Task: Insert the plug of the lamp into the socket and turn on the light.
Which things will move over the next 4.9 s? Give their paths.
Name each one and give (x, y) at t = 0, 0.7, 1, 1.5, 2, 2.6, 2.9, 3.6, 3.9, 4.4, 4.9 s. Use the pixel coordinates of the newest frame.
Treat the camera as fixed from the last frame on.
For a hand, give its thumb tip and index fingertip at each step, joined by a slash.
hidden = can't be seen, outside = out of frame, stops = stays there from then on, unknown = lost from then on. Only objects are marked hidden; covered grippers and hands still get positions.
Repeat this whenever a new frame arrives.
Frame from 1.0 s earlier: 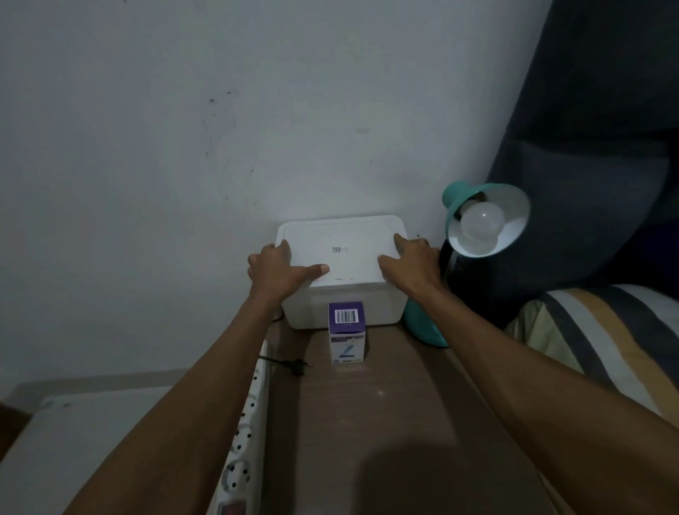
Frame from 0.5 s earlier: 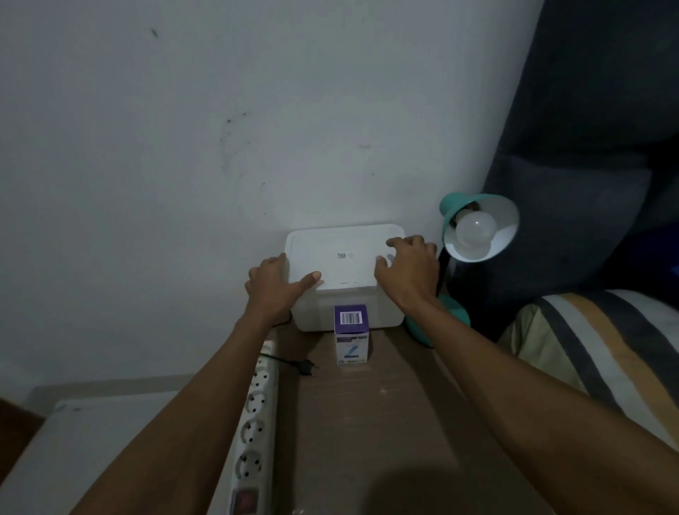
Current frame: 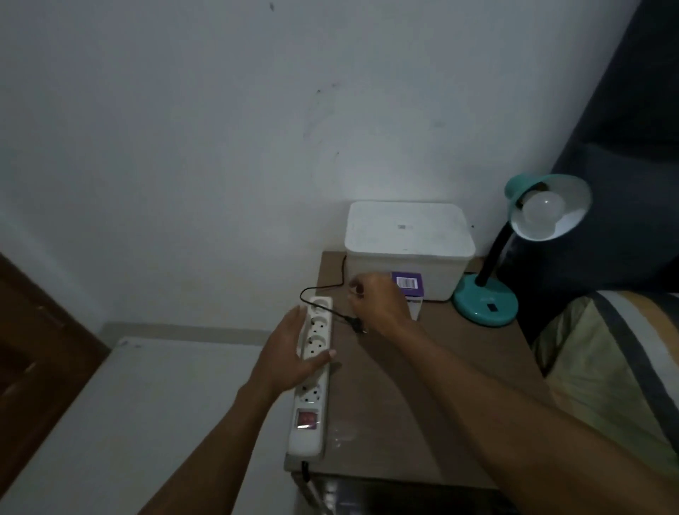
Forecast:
black lamp plug: (358, 325) (343, 309) (318, 318) (319, 321) (315, 326) stops
left hand: (338, 351)/(304, 307) (337, 377)/(303, 319) (336, 381)/(305, 318) (336, 379)/(304, 318) (335, 377)/(301, 323) (463, 366)/(451, 334) (490, 335)/(470, 317) (474, 325)/(468, 303) (474, 323)/(469, 301) (474, 323)/(469, 301) (478, 324)/(469, 306)
right hand: (353, 295)/(352, 288) (335, 314)/(333, 312) (316, 317)/(316, 313) (316, 327)/(315, 327) (342, 345)/(340, 338) (503, 365)/(503, 362) (504, 331)/(507, 319) (497, 326)/(495, 310) (496, 325)/(495, 309) (495, 325)/(495, 307) (491, 329)/(492, 310)

